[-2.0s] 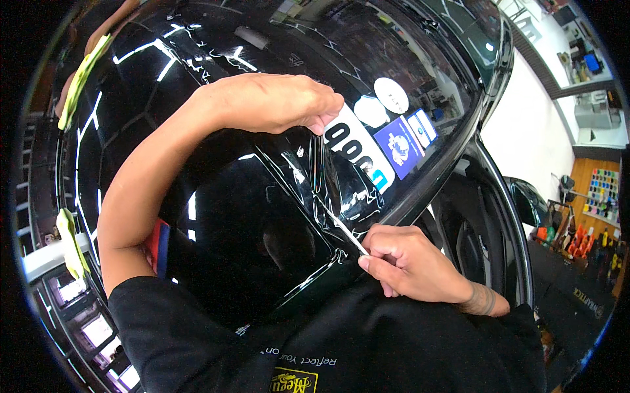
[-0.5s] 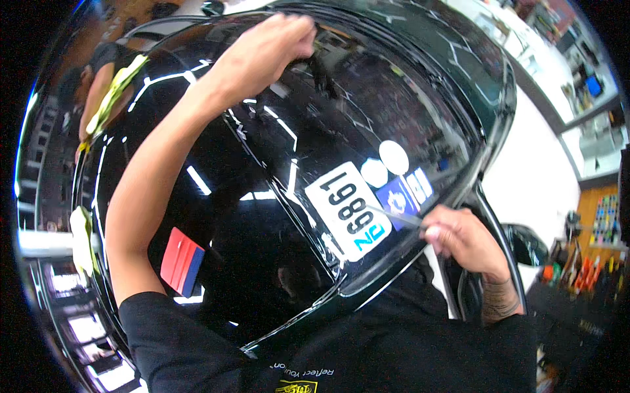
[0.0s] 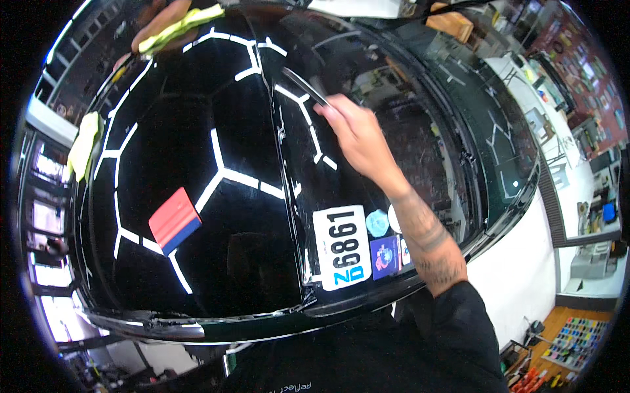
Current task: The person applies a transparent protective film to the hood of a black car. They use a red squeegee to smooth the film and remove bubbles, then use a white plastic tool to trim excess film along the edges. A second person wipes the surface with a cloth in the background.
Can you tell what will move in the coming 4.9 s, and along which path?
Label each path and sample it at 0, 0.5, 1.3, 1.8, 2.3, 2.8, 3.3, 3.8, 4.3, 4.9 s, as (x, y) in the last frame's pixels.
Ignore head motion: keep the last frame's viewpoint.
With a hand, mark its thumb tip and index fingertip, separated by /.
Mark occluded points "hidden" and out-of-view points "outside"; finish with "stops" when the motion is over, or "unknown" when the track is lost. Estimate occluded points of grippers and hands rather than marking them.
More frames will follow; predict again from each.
red squeegee with blue edge: (175, 221) (175, 221) (190, 198) (304, 47) (267, 36) (263, 47) (268, 43) (268, 51) (264, 50) (264, 62)
slim silver utility knife: (306, 87) (245, 84) hidden hidden hidden hidden hidden hidden hidden hidden
left hand: (187, 22)/outside (101, 230)/(69, 157) (178, 201)/(190, 178) (150, 164)/(146, 138) (132, 177)/(131, 168) stops
right hand: (326, 111)/(321, 108) (283, 100)/(274, 97) (346, 197)/(334, 144) (300, 41)/(306, 42) (267, 37)/(277, 26) (266, 52)/(270, 53) (264, 46)/(265, 49) (266, 50)/(268, 57) (261, 49)/(260, 59) (264, 61)/(269, 67)

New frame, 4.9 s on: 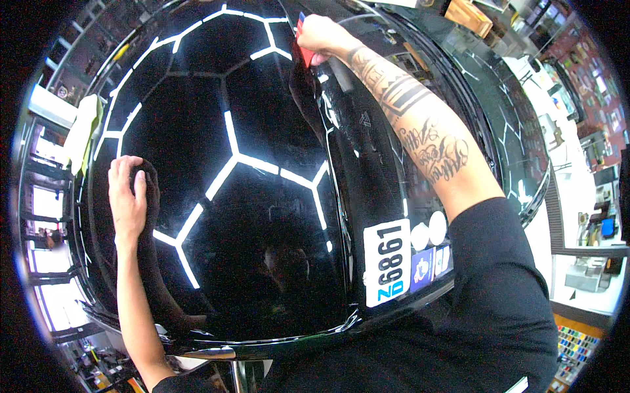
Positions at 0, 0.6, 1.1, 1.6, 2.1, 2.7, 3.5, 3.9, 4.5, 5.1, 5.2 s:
red squeegee with blue edge: (303, 41) (312, 55) (315, 66) (313, 63) (323, 69) (331, 97) (351, 149) (350, 177) (358, 216) (361, 263) (360, 269)
left hand: (139, 171)/(138, 158) (140, 168)/(139, 155) (139, 168)/(139, 155) (138, 168)/(138, 154) (139, 165)/(138, 151) (139, 164)/(137, 149) (141, 161)/(143, 149) (141, 161)/(144, 149) (143, 154)/(145, 142) stops
right hand: (305, 41)/(309, 48) (308, 48)/(314, 60) (310, 53)/(313, 67) (310, 57)/(315, 70) (319, 68)/(325, 79) (330, 98)/(337, 112) (350, 155)/(354, 156) (346, 186)/(360, 183) (359, 225)/(372, 228) (359, 278)/(376, 279) (355, 287)/(375, 283)

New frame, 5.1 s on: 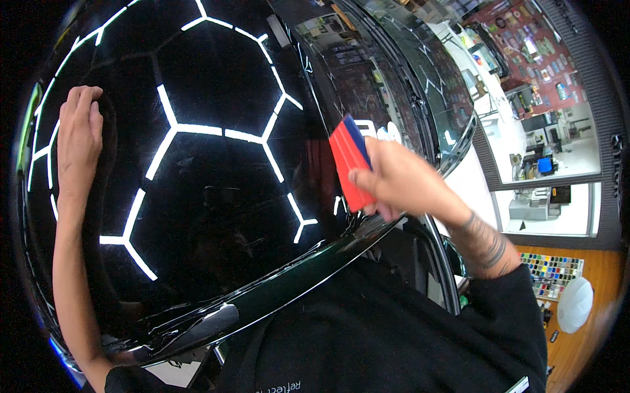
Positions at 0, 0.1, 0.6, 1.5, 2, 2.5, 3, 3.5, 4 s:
red squeegee with blue edge: (350, 162) (351, 169) (361, 184) (356, 178) (348, 174) (348, 174) (341, 188) (337, 188) (335, 203)
left hand: (90, 103)/(94, 91) (91, 100)/(96, 87) (92, 97)/(97, 84) (87, 109)/(92, 94) (81, 113)/(87, 97) (78, 109)/(84, 92) (365, 182)/(320, 170) (349, 195)/(334, 190) (343, 207)/(337, 204)
right hand: (353, 176)/(368, 176) (351, 189)/(368, 181) (360, 200)/(374, 195) (356, 195)/(371, 181) (345, 197)/(359, 179) (352, 200)/(361, 188) (341, 248)/(345, 199) (346, 98)/(348, 98) (363, 122)/(361, 115)

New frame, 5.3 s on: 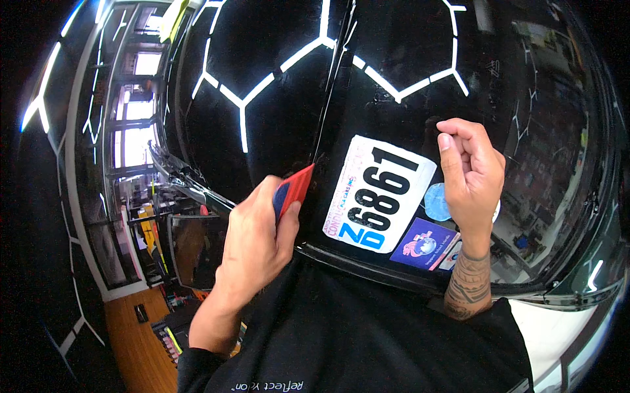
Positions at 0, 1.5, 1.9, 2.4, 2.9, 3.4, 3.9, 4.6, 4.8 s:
red squeegee with blue edge: (293, 192) (307, 188) (305, 183) (290, 188) (296, 130) (310, 127) (299, 88) (325, 69) (322, 68)
left hand: (295, 206)/(285, 198) (306, 207)/(292, 199) (304, 204)/(288, 200) (292, 202)/(282, 197) (298, 143)/(284, 137) (311, 142)/(296, 136) (302, 98)/(287, 86) (325, 92)/(305, 84) (322, 87)/(307, 82)
right hand: (441, 137)/(441, 129) (339, 196)/(325, 188) (324, 199)/(322, 192) (331, 199)/(313, 189) (322, 199)/(313, 189) (324, 205)/(321, 201) (323, 202)/(311, 190) (324, 213)/(311, 197) (322, 209)/(311, 194)

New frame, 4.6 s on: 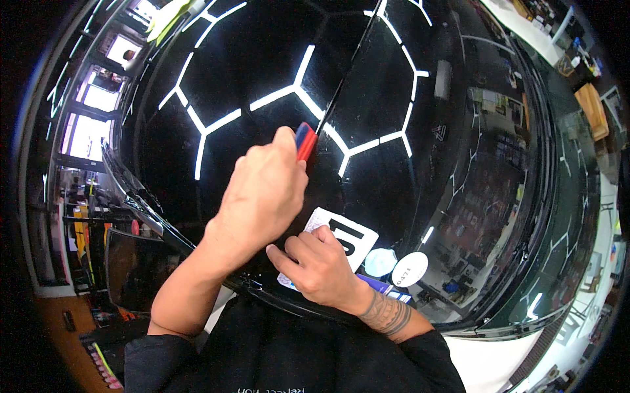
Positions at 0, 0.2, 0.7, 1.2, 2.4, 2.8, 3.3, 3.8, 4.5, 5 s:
red squeegee with blue edge: (306, 142) (303, 142) (303, 136) (321, 119) (316, 92) (330, 95) (335, 82) (323, 85) (196, 91) (196, 91)
left hand: (302, 164)/(286, 152) (300, 159)/(288, 150) (303, 147)/(289, 135) (320, 139)/(304, 135) (314, 110)/(296, 98) (319, 118)/(303, 104) (324, 106)/(310, 97) (320, 76)/(304, 66) (276, 296)/(249, 278) (280, 290)/(266, 284)
right hand: (283, 264)/(274, 250) (283, 260)/(274, 247) (283, 259)/(275, 247) (357, 106)/(367, 122) (337, 117)/(342, 128) (331, 123)/(339, 131) (332, 115)/(340, 127) (331, 123)/(337, 130) outside/(323, 377) (313, 205)/(297, 192)

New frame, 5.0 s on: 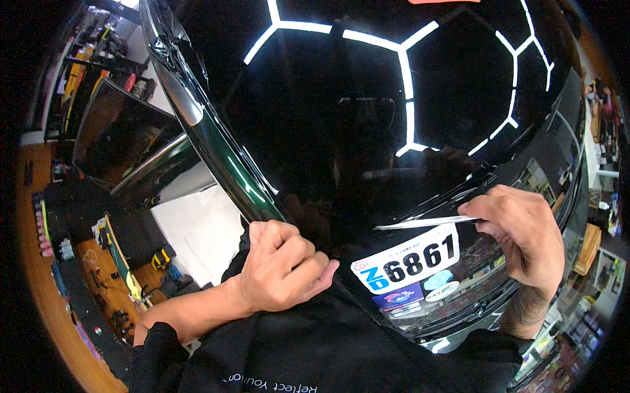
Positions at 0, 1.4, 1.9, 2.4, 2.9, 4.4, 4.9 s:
slim silver utility knife: (423, 223) (371, 237) (364, 234) (364, 237) (371, 236) (413, 215) (403, 221)
left hand: (325, 266)/(321, 259) (329, 267)/(326, 265) (329, 265)/(327, 263) (331, 267)/(327, 263) (331, 268)/(326, 263) (351, 274)/(341, 259) (357, 252)/(353, 244)
right hand: (474, 234)/(470, 212) (418, 233)/(431, 227) (410, 217)/(424, 216) (413, 227)/(424, 229) (424, 225)/(442, 227) (456, 204)/(475, 200) (453, 197)/(465, 197)

